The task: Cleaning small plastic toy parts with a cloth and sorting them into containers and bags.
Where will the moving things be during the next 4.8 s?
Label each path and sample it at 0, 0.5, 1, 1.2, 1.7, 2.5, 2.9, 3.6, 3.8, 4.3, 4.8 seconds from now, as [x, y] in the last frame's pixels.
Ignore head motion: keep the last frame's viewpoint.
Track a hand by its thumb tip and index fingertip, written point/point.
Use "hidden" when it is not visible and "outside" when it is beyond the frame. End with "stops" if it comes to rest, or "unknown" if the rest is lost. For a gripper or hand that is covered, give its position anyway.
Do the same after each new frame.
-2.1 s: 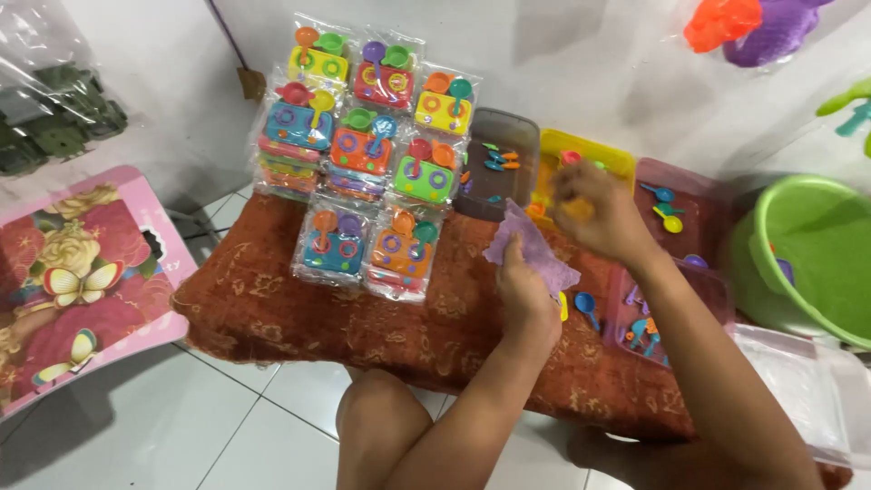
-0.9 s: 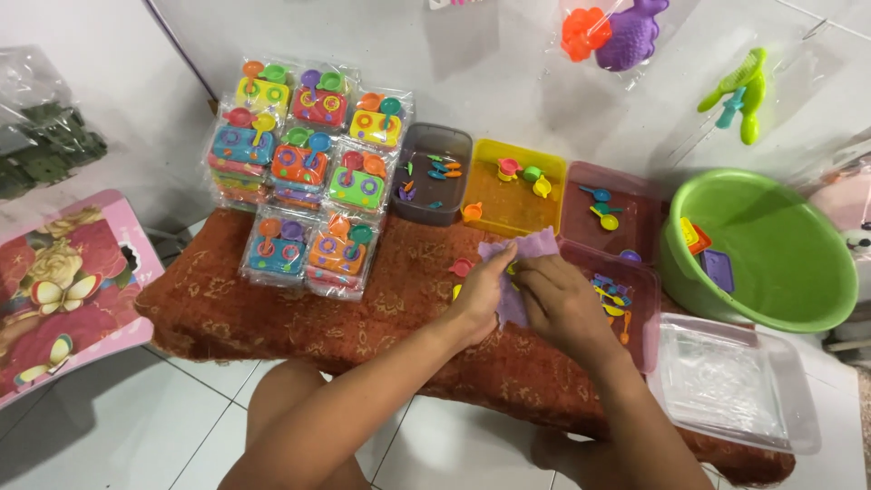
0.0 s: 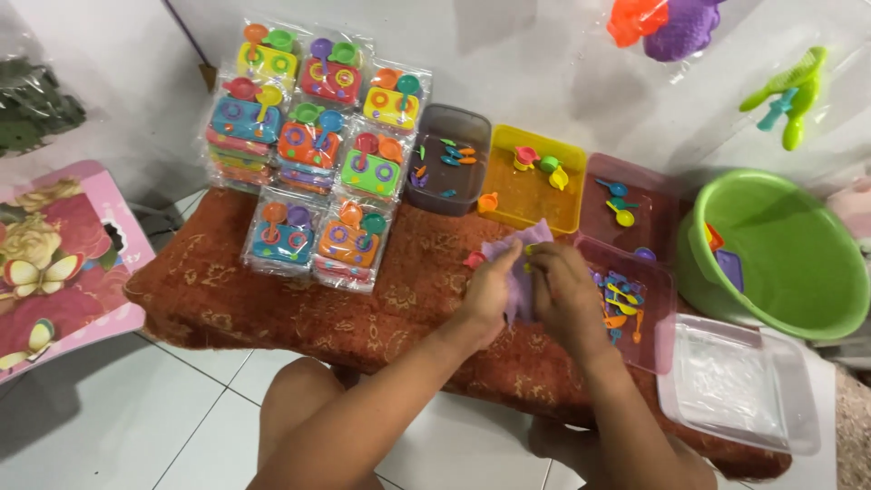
purple cleaning cloth: [521, 265] [529, 263] [531, 259] [533, 263] [529, 259] [527, 253] [527, 256] [524, 252] [523, 260] [532, 249] [535, 227]
small yellow toy corn: [528, 253] [527, 270] [524, 276] [541, 250] [539, 249] [533, 259] [534, 249] hidden hidden hidden [458, 267]
small yellow toy corn: [528, 268] [535, 268] [542, 267] [545, 267] [542, 266] hidden hidden hidden hidden hidden [468, 272]
left hand: [522, 237]/[525, 248] [529, 244]/[536, 254] [532, 247]/[537, 249] [527, 247]/[536, 245] [545, 230]/[543, 249] [543, 235]/[541, 257] [544, 238]/[545, 257] [534, 248]/[546, 264] [545, 238]/[550, 257] [538, 220]/[549, 243] [516, 195]/[529, 198]
right hand: [531, 264]/[528, 263] [537, 278]/[528, 275] [533, 274]/[525, 274] [553, 264]/[545, 262] [546, 261]/[537, 262] [538, 261]/[531, 259] [545, 258]/[537, 258] [529, 267]/[522, 266] [535, 260]/[533, 259] [546, 274]/[542, 259] [469, 175]/[471, 154]

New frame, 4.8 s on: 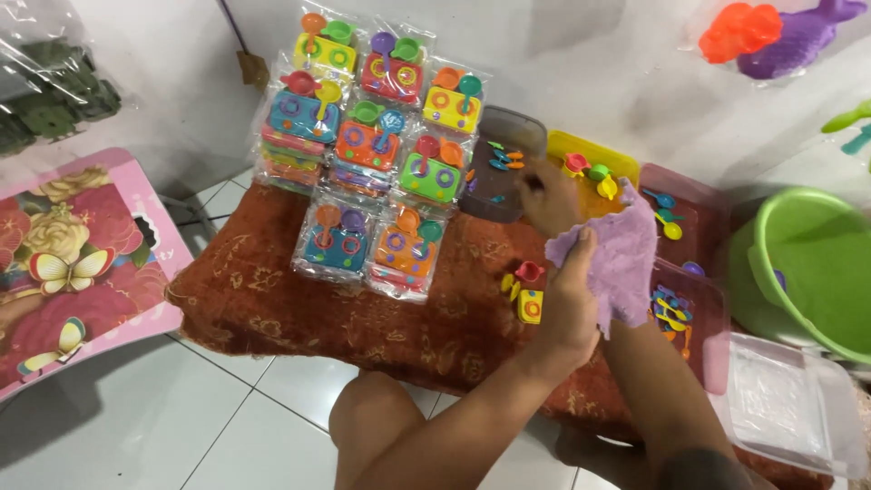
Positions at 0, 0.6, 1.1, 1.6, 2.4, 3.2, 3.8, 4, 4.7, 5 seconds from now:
purple cleaning cloth: [615, 256] [620, 262] [621, 260] [620, 253] [600, 274] [603, 282] [597, 291] [598, 289] [562, 250] [561, 249]
small green toy vegetable: [495, 146] hidden hidden [488, 140] [616, 265] [624, 280] [618, 274] [606, 278] [580, 271] hidden
left hand: [598, 222]/[605, 223] [597, 227]/[595, 225] [604, 227]/[594, 229] [602, 218]/[599, 216] [591, 240]/[596, 244] [592, 247]/[606, 251] [598, 255]/[609, 255] [599, 260]/[605, 259] [561, 227]/[568, 230] [556, 221]/[558, 222]
right hand: [516, 186]/[519, 164] [492, 162]/[496, 151] [471, 149]/[481, 151] [491, 143]/[487, 147] [616, 277]/[623, 262] [631, 284]/[633, 282] [626, 278]/[632, 263] [611, 283]/[620, 269] [594, 270]/[594, 270] [587, 269]/[573, 260]

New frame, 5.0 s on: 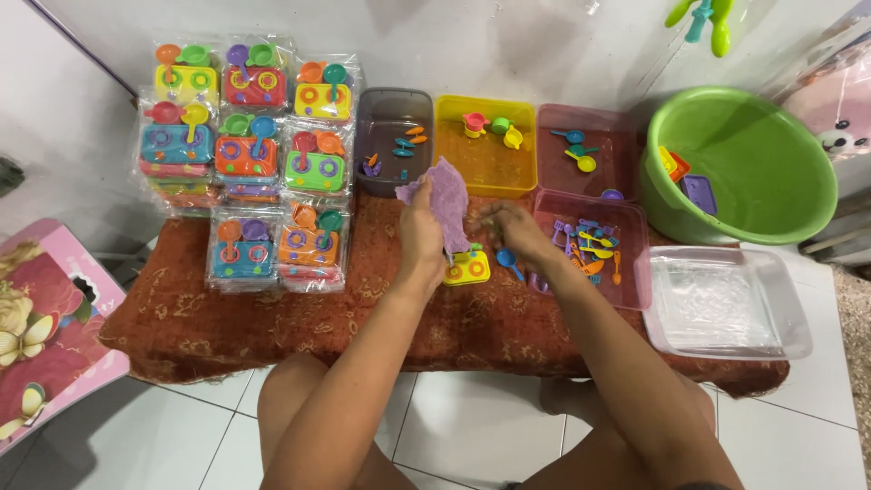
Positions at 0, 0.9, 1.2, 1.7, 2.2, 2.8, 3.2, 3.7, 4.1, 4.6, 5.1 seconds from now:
purple cleaning cloth: [444, 203] [483, 231] [477, 232] [474, 222] [480, 228] [456, 215] [436, 199] [355, 170] [377, 168] [437, 187] [504, 246]
small green toy vegetable: hidden [496, 210] [489, 219] [499, 200] [504, 212] [485, 235] [474, 248] [474, 248] [474, 248] [474, 248] hidden
small purple toy eggplants: [538, 282] [538, 282] [538, 282] [538, 282] [538, 282] [538, 282] [536, 283] [511, 202] [458, 180] [388, 150] [388, 150]
yellow toy utensils: [596, 245] [596, 245] [596, 245] [596, 245] [596, 245] [596, 245] [596, 245] [596, 242] [596, 240] [596, 237] [622, 240]
left hand: [425, 176]/[439, 178] [475, 196]/[489, 207] [464, 194]/[482, 203] [461, 194]/[477, 198] [461, 195]/[476, 199] [420, 175]/[434, 178] [400, 170]/[408, 169] [318, 158]/[328, 154] [342, 156]/[357, 144] [412, 164]/[413, 161] [493, 223]/[491, 221]
right hand: [492, 218]/[480, 213] [503, 213]/[497, 203] [495, 216]/[486, 212] [501, 214]/[500, 205] [505, 218]/[507, 206] [524, 235]/[520, 229] [542, 296]/[543, 280] [519, 213]/[527, 202] [473, 152]/[475, 150] [594, 251]/[593, 236] [624, 229]/[613, 211]

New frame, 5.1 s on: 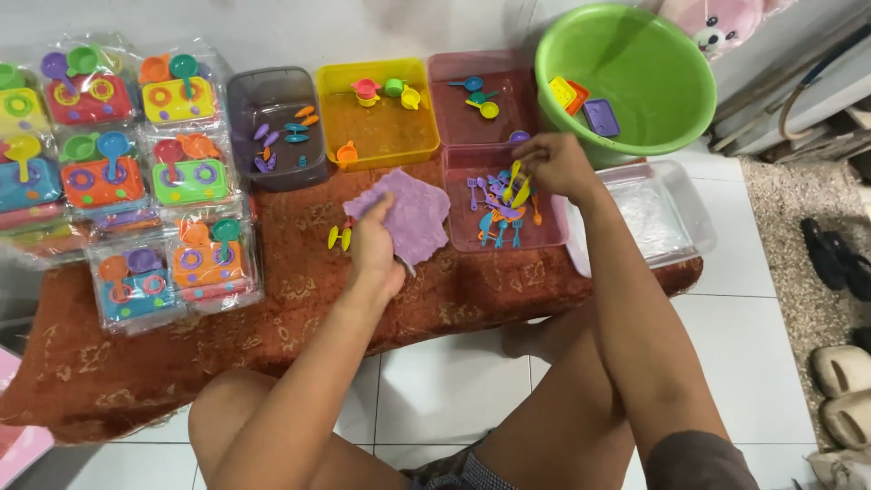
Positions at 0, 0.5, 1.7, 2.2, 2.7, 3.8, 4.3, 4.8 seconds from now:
purple cleaning cloth: [407, 215] [405, 226] [387, 241] [394, 242] [394, 243] [394, 243] [398, 241] [404, 241]
orange toy knife: hidden hidden hidden [506, 217] hidden hidden [518, 222] [452, 203]
yellow toy utensils: [516, 184] [462, 185] stops
left hand: [388, 194]/[389, 191] [382, 202]/[387, 202] [366, 224]/[370, 221] [372, 225]/[375, 220] [374, 225]/[377, 220] [373, 226]/[376, 219] [379, 223]/[383, 217] [391, 219]/[395, 217]
right hand: [528, 170]/[515, 154] [506, 237]/[518, 237] [511, 218]/[510, 203] [518, 178]/[523, 158] [505, 218]/[511, 214] [517, 202]/[514, 197] [512, 210]/[495, 186] [470, 204]/[464, 188]

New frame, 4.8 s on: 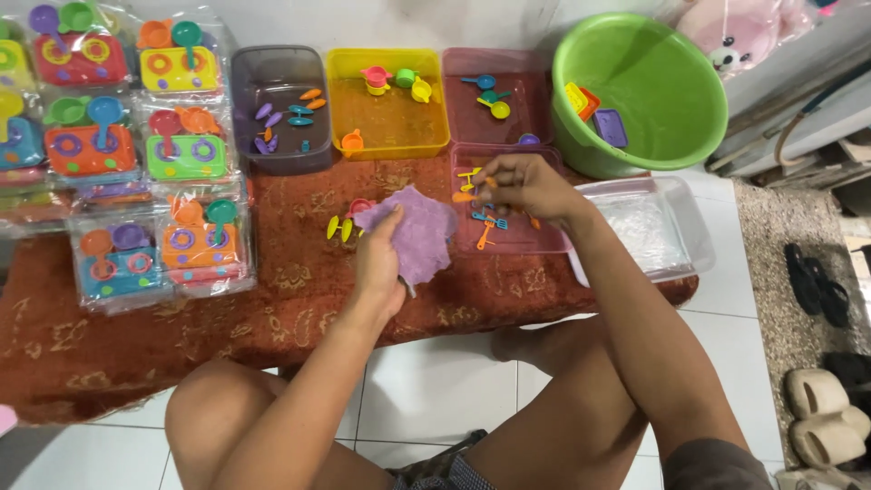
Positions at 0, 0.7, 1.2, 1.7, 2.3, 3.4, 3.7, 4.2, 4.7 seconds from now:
purple cleaning cloth: [416, 233] [401, 242] [403, 223] [397, 220] [394, 224] [403, 214] [415, 212] [398, 211] [400, 211]
orange toy knife: [465, 196] [395, 219] [415, 231] [410, 236] [405, 239] [419, 232] [416, 235] [406, 243] [411, 236]
orange toy spatula: [487, 181] [443, 196] [411, 207] [404, 200] [402, 206] [412, 193] [407, 195] [384, 206] [383, 203]
orange toy spoon: [531, 214] [531, 214] [531, 214] [526, 209] hidden [417, 223] [413, 214] hidden hidden
left hand: [405, 208]/[407, 207] [377, 200]/[389, 200] [401, 219]/[390, 207] [391, 220]/[378, 211] [369, 203]/[374, 195] [397, 210]/[388, 199] [394, 210]/[381, 198] [396, 200]/[384, 205] [390, 202]/[383, 200]
right hand: [484, 198]/[479, 182] [405, 224]/[389, 215] [525, 189]/[526, 179] [532, 218]/[537, 199] [522, 219]/[528, 214] [464, 214]/[450, 216] [434, 210]/[422, 200] [421, 208]/[422, 196] [407, 211]/[407, 192]

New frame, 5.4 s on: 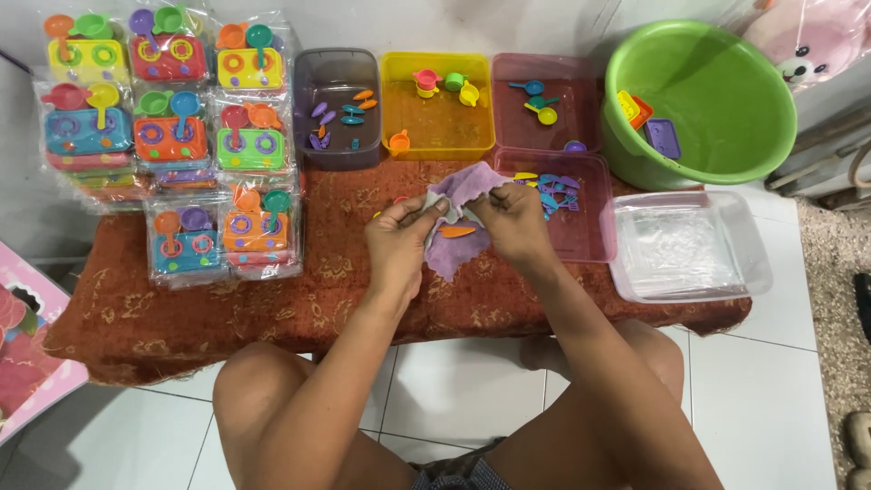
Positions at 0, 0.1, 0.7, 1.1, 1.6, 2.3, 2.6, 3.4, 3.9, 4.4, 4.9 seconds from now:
purple cleaning cloth: [463, 214] [466, 207] [460, 206] [443, 185] [456, 192] [450, 179] [452, 193] [452, 202] [452, 202] [447, 212] [449, 210]
orange toy knife: [457, 230] [466, 227] [459, 232] [445, 213] [448, 215] [446, 200] [455, 204] [448, 223] [445, 228] [442, 234] hidden
orange toy spatula: hidden hidden hidden [436, 176] [441, 184] [438, 169] [452, 175] [462, 200] [470, 190] [462, 187] hidden
left hand: [446, 206]/[433, 197] [447, 208]/[438, 193] [443, 211]/[431, 190] [418, 198]/[410, 178] [418, 200]/[405, 183] [437, 205]/[410, 178] [450, 208]/[421, 179] [442, 198]/[427, 188] [441, 205]/[429, 188] [441, 211]/[436, 200] [438, 209]/[435, 206]
right hand: [470, 196]/[475, 204] [456, 197]/[471, 198] [450, 212]/[458, 196] [491, 177]/[480, 180] [485, 173]/[491, 174] [459, 205]/[472, 194] [463, 190]/[481, 178] [453, 219]/[456, 208] [446, 219]/[461, 192] [443, 205]/[449, 188] [454, 191]/[459, 188]

